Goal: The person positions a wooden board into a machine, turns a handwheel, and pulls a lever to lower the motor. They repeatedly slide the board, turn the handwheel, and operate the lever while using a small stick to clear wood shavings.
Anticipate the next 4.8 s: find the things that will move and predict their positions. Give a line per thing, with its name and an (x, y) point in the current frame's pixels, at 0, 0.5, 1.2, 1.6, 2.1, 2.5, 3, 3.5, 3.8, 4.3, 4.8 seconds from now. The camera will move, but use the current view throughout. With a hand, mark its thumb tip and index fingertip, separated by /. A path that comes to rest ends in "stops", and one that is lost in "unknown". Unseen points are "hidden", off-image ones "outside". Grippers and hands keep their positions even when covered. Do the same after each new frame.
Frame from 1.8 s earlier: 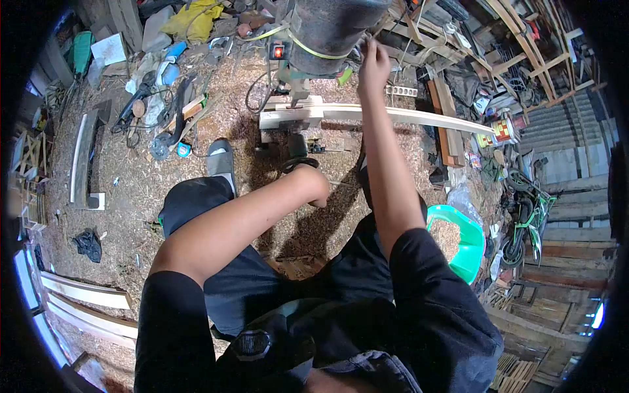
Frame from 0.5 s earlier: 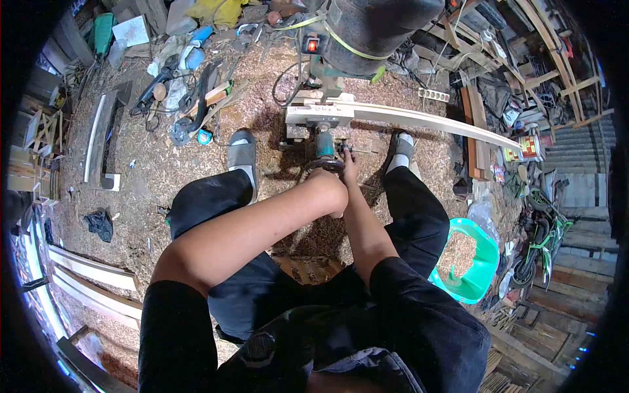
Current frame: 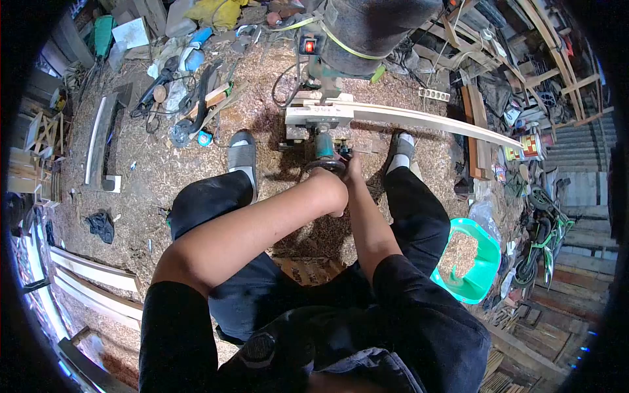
green feed lever with black grip: hidden hidden hidden outside outside (446, 20) (441, 60) (437, 62) (401, 109) (396, 110) (387, 125)
gray machine motor head: (369, 28) (369, 28) (369, 28) (369, 28) (369, 28) (373, 10) (375, 16) (373, 26) (365, 25) (369, 30) (360, 41)
left hand: (336, 214)/(324, 202) (335, 212)/(324, 203) (362, 177)/(364, 159) (403, 117)/(392, 94) (304, 20)/(310, 34) (298, 11)/(305, 29) (301, 15)/(312, 36) (286, 22)/(304, 41) (267, 11)/(289, 33) (208, 23)/(245, 34) (250, 18)/(288, 39)
right hand: (355, 146)/(344, 149) (341, 148)/(352, 148) (362, 133)/(360, 138) outside outside (503, 5)/outside (517, 61)/(493, 61) (507, 57)/(489, 64) (444, 176)/(429, 170) (401, 145)/(408, 155) (383, 166)/(391, 177)

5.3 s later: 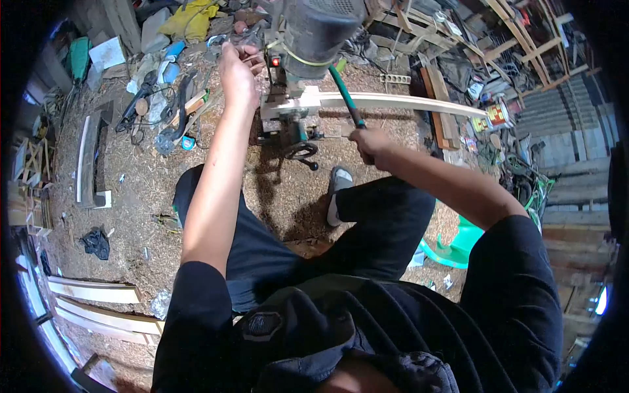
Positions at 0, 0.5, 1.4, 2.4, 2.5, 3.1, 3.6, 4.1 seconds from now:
green feed lever with black grip: (348, 100) (346, 102) (342, 103) (337, 104) (337, 105) (335, 108) (333, 106) (347, 107)
gray machine motor head: (316, 34) (316, 28) (305, 29) (302, 31) (302, 32) (301, 34) (294, 37) (312, 31)
left hand: (225, 45)/(251, 51) (230, 57)/(249, 67) (289, 186)/(284, 194) (295, 193)/(292, 195) (298, 199)/(293, 199) (305, 201)/(301, 200) (297, 200)/(295, 200) (309, 201)/(306, 199)
right hand: (352, 137)/(358, 141) (349, 140)/(356, 148) (344, 146)/(346, 156) (342, 149)/(344, 155) (342, 148)/(344, 154) (338, 151)/(341, 156) (336, 148)/(340, 154) (348, 142)/(353, 138)

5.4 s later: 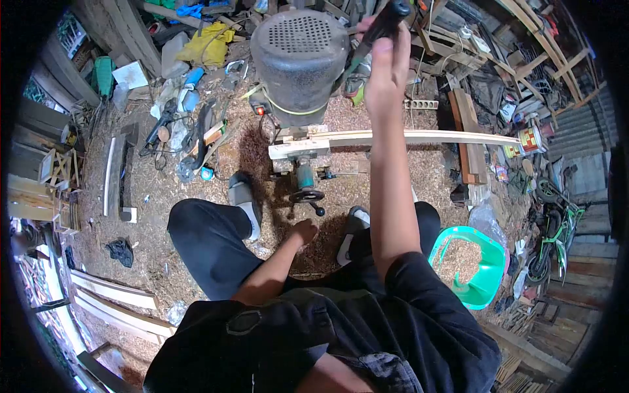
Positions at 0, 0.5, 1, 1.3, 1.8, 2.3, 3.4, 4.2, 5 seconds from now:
long curved pale wooden board: (407, 137) (407, 137) (407, 137) (407, 137) (399, 141) (401, 144) (401, 152) (405, 176) (449, 247)
left hand: (317, 227)/(310, 225) (303, 230)/(304, 228) (299, 233)/(299, 228) (299, 218)/(295, 215) (290, 221)/(282, 222) (293, 220)/(285, 220) stops
right hand: (380, 37)/(385, 19) (356, 59)/(345, 44) (335, 185)/(338, 183) (312, 210)/(319, 208) (314, 212)/(322, 210) (313, 210)/(318, 210) (325, 206)/(334, 210) (322, 208)/(328, 211) (319, 211)/(327, 212)

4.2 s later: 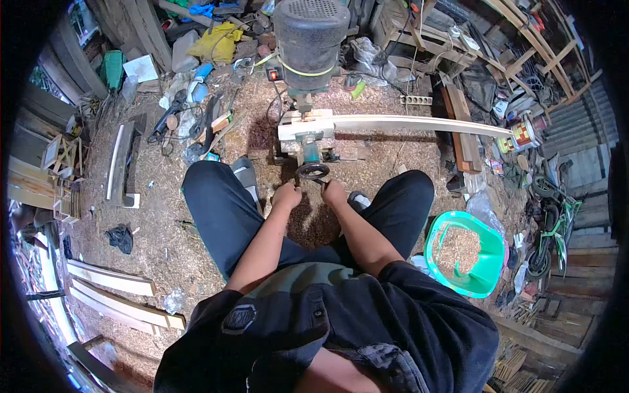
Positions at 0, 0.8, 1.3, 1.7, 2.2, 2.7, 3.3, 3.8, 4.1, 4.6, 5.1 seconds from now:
green feed lever with black grip: hidden hidden hidden outside outside outside (367, 6) (364, 48) (361, 75) (349, 106) (349, 110)
gray machine motor head: (310, 39) (310, 39) (310, 39) (310, 39) (310, 39) (309, 40) (309, 40) (309, 44) (310, 47) (308, 53) (308, 53)
left hand: (299, 188)/(292, 191) (300, 189)/(293, 192) (308, 172)/(295, 156) (330, 160)/(324, 141) (318, 167)/(315, 161) (324, 186)/(318, 159) (331, 188)/(320, 157) (327, 189)/(321, 156) (324, 189)/(319, 157) (323, 192)/(320, 158) (318, 171)/(309, 159)
right hand: (324, 184)/(329, 188) (321, 185)/(329, 188) (360, 142)/(360, 144) outside outside outside outside (382, 10)/(375, 12) (387, 59)/(382, 57) (375, 146)/(368, 148) (349, 133)/(355, 140)

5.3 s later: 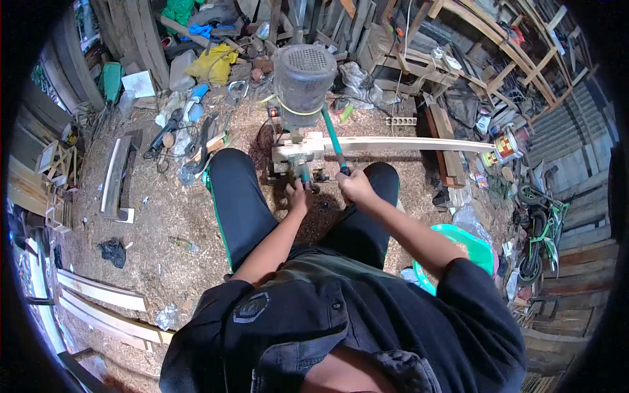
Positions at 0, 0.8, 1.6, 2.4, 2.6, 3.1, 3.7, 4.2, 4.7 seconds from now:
green feed lever with black grip: (333, 138) (337, 129) (333, 145) (335, 147) (334, 145) (331, 146) (330, 149) (329, 150) (349, 127)
gray machine motor head: (303, 82) (305, 79) (303, 82) (301, 83) (300, 85) (298, 95) (296, 102) (296, 107) (307, 85)
left hand: (308, 182)/(299, 178) (303, 182)/(285, 191) (308, 178)/(284, 193) (303, 199)/(297, 204) (295, 204)/(297, 212) (304, 209)/(301, 211) (306, 217)/(300, 211) (307, 223)/(302, 218) (318, 226)/(311, 224)
right hand: (337, 174)/(341, 180) (339, 154)/(347, 161) (335, 181)/(343, 189) (337, 187)/(339, 195) (337, 185)/(340, 193) (330, 190)/(331, 196) (331, 189)/(337, 195) (331, 190)/(338, 194) (361, 137)/(360, 119)

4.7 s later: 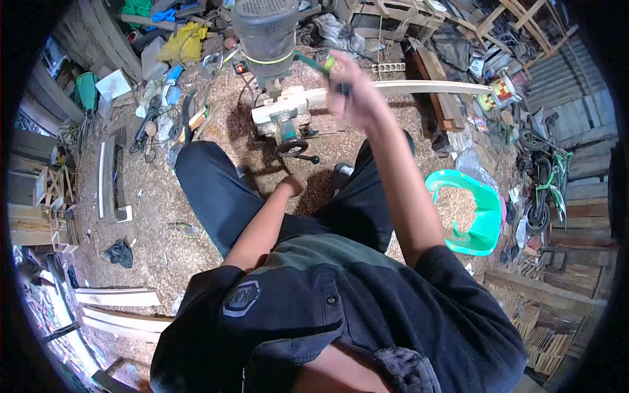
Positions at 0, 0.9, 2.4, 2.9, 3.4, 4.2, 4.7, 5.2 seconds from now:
green feed lever with black grip: (319, 69) (308, 8) (308, 8) (315, 12) (314, 25) (309, 74) (308, 92) (311, 102)
gray machine motor head: (265, 33) (266, 27) (266, 27) (265, 26) (265, 25) (269, 32) (273, 36) (278, 44)
left hand: (311, 183)/(303, 183) (299, 196)/(291, 197) (290, 170)/(285, 169) (292, 175)/(285, 173) (297, 165)/(274, 145) (301, 163)/(274, 146) stops
right hand: (333, 76)/(331, 59) (313, 159)/(317, 159) (336, 19)/(338, 13) outside outside/(326, 6) (319, 97)/(320, 89) (316, 132)/(320, 128) (316, 138)/(325, 146)

